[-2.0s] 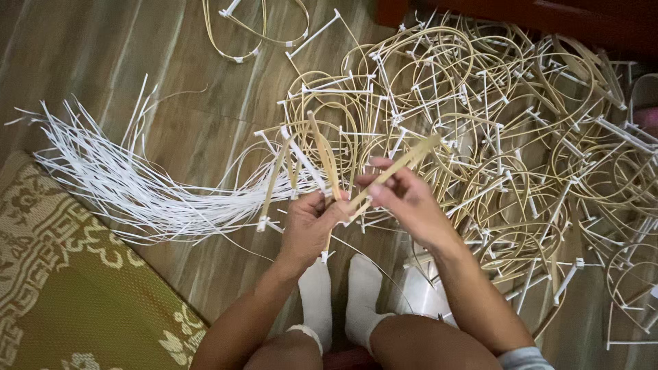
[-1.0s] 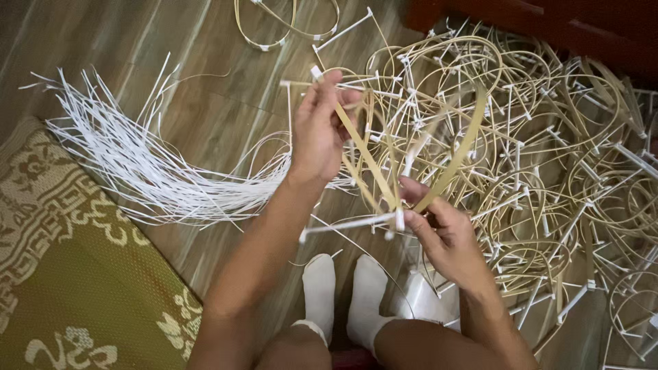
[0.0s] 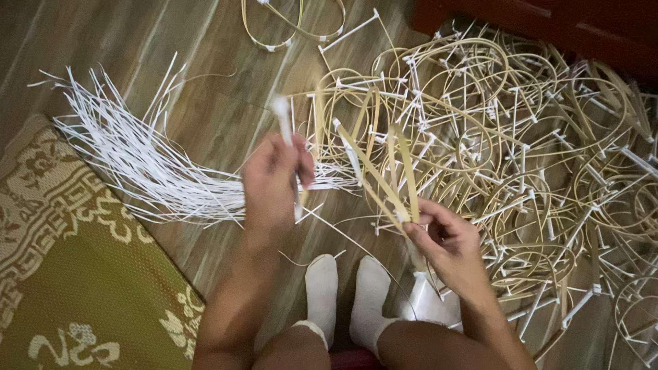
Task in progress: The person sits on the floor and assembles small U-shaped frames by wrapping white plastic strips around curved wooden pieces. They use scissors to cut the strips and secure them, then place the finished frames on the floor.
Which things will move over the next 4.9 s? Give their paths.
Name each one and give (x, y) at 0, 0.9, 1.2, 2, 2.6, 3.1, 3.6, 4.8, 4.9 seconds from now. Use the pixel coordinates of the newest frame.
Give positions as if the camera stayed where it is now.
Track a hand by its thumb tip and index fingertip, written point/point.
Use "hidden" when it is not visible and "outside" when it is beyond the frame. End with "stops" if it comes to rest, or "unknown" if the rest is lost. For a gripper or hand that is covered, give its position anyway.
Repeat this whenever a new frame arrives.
U-shaped wooden frame with white crossbar: (407, 175) (397, 181) (360, 184) (345, 248) (324, 244) (330, 236) (336, 237) (333, 250) (334, 254)
U-shaped wooden frame with white crossbar: (368, 173) (365, 174) (310, 186) (340, 239) (319, 235) (327, 230) (333, 229) (331, 247) (332, 251)
U-shaped wooden frame with white crossbar: (291, 149) (247, 132) stops
left hand: (294, 148)/(305, 148) (364, 214)/(374, 208) (354, 208)/(362, 197) (329, 243)/(331, 260) (302, 226)/(300, 245) (286, 228)/(294, 244) (299, 222)/(303, 244) (322, 265)/(321, 268) (323, 270)/(321, 273)
right hand: (409, 231)/(408, 205) (393, 250)/(389, 241) (364, 276)/(355, 251) (356, 231)/(337, 219) (326, 220)/(306, 207) (332, 213)/(321, 182) (336, 207)/(328, 171) (348, 252)/(335, 238) (351, 254)/(338, 241)

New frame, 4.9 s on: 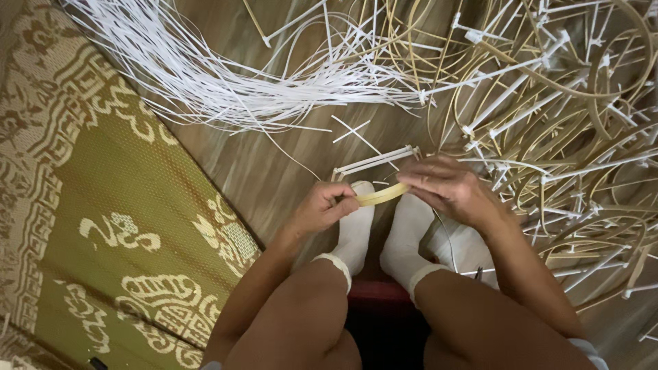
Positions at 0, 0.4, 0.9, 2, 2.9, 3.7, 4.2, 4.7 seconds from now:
U-shaped wooden frame with white crossbar: (378, 186) (382, 180) (383, 171) (326, 129) (362, 143) (382, 180) (367, 167) (392, 142)
U-shaped wooden frame with white crossbar: (376, 182) (380, 176) (381, 167) (324, 125) (357, 137) (376, 158) (363, 147) (390, 136)
left hand: (362, 201)/(360, 203) (371, 189)/(370, 192) (366, 179)/(363, 183) (238, 147)/(254, 164) (226, 200)/(243, 219) (251, 184)/(263, 204) (245, 183)/(256, 208) (343, 154)/(348, 163)
right hand: (400, 190)/(388, 174) (398, 183)/(385, 167) (386, 167)/(371, 153) (426, 176)/(422, 152) (509, 275)/(519, 274) (494, 279)/(471, 260) (467, 265)/(453, 258) (487, 265)/(490, 250)

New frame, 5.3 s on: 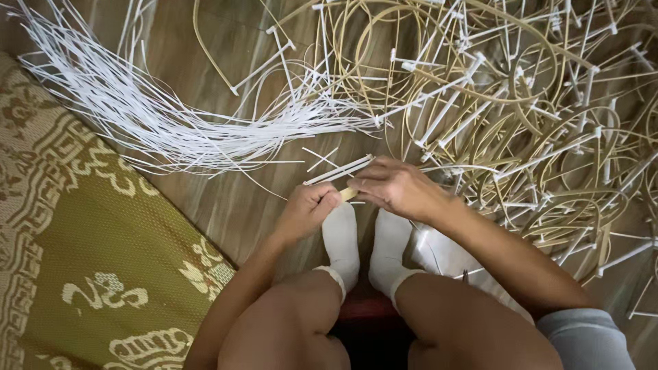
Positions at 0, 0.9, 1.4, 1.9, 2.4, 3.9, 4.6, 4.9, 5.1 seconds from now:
U-shaped wooden frame with white crossbar: (343, 185) (307, 161) (223, 178) (298, 185) (315, 187) (302, 177) (309, 175) (310, 181) (305, 177)
U-shaped wooden frame with white crossbar: (340, 182) (305, 159) (217, 174) (295, 182) (312, 185) (300, 176) stops
left hand: (337, 196)/(335, 204) (270, 192)/(278, 193) (178, 238)/(196, 247) (261, 222)/(268, 224) (315, 207)/(312, 213) (284, 173)/(281, 191) (296, 181)/(295, 191) (297, 189)/(297, 198) (297, 179)/(298, 188)
right hand: (359, 202)/(351, 181) (382, 164)/(374, 154) (338, 181)/(333, 173) (322, 136)/(312, 123) (338, 203)/(321, 181) (304, 177)/(292, 163) (313, 182)/(298, 164) (312, 192)/(298, 171) (305, 186)/(291, 166)

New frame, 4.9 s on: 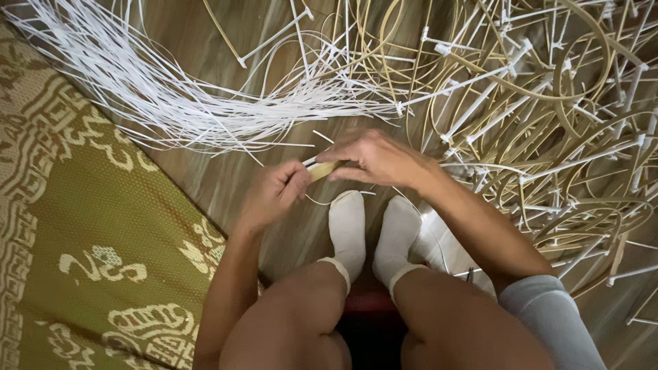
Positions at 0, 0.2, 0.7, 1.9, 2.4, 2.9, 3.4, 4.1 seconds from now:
U-shaped wooden frame with white crossbar: (319, 166) (315, 163) (320, 165) (232, 198) (140, 204) (322, 162) (323, 167) (323, 173)
left hand: (307, 176)/(305, 186) (306, 165)/(307, 175) (313, 174)/(313, 180) (194, 185)/(175, 181) (56, 232)/(69, 230) (306, 175)/(309, 163) (313, 175)/(319, 161) (306, 186)/(305, 200)
right hand: (324, 183)/(309, 159) (317, 176)/(303, 154) (320, 181)/(308, 161) (332, 184)/(323, 177) (332, 183)/(322, 174) (327, 180)/(322, 173) (324, 184)/(321, 177) (325, 192)/(311, 166)

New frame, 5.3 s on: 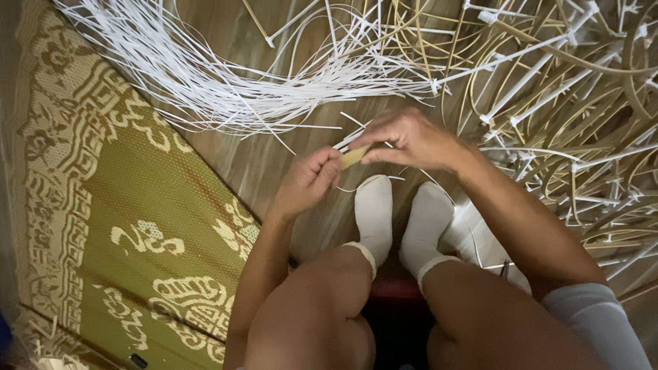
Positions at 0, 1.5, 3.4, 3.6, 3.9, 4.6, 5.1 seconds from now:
U-shaped wooden frame with white crossbar: (353, 154) (358, 168) (302, 180) (303, 179) (345, 282) outside outside
U-shaped wooden frame with white crossbar: (351, 151) (356, 165) (299, 176) (297, 176) (338, 278) outside outside
left hand: (345, 157)/(348, 163) (344, 188)/(345, 191) (275, 224)/(285, 221) (272, 222)/(286, 230) (304, 324)/(315, 310) outside outside
right hand: (347, 167)/(330, 147) (361, 197)/(344, 173) outside outside outside outside (473, 340)/(449, 332)

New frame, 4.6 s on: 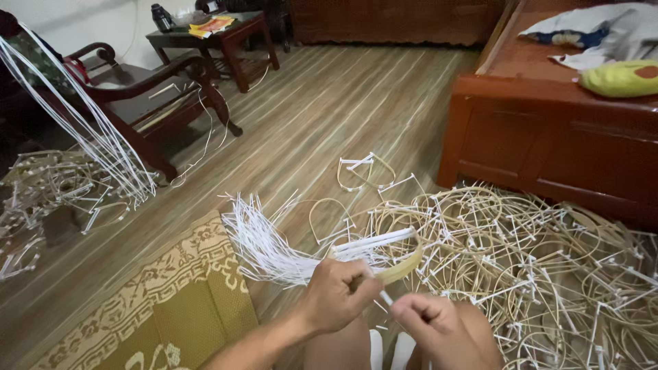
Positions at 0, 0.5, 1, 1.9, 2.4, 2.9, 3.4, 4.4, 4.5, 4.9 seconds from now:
U-shaped wooden frame with white crossbar: (382, 261) (373, 260) (381, 292) (374, 292) (369, 285) (369, 297) (369, 317) (369, 350) (369, 346) (369, 336)
U-shaped wooden frame with white crossbar: (380, 257) (371, 256) (379, 287) (373, 287) (368, 278) (369, 291) (370, 311) (368, 345) (368, 341) (367, 332)
white plastic strip: (383, 294) (381, 297) (378, 336) (355, 311) (336, 299) (330, 296) (339, 277) (360, 340) (360, 335) (356, 317)
left hand: (375, 279)/(365, 292) (362, 269)/(355, 281) (370, 306)/(365, 322) (340, 297)/(339, 316) (325, 288)/(324, 305) (320, 286)/(318, 305) (332, 290)/(331, 306) (354, 360)/outside (354, 353)/(349, 365) (364, 350)/(369, 356)
right hand: (396, 309)/(393, 323) (407, 317)/(399, 326) (378, 338)/(373, 341) (364, 327)/(355, 349) (349, 309)/(337, 325) (342, 307)/(325, 308) (338, 263)/(331, 259) (388, 352)/(402, 369) (388, 346)/(402, 363) (374, 334)/(362, 316)

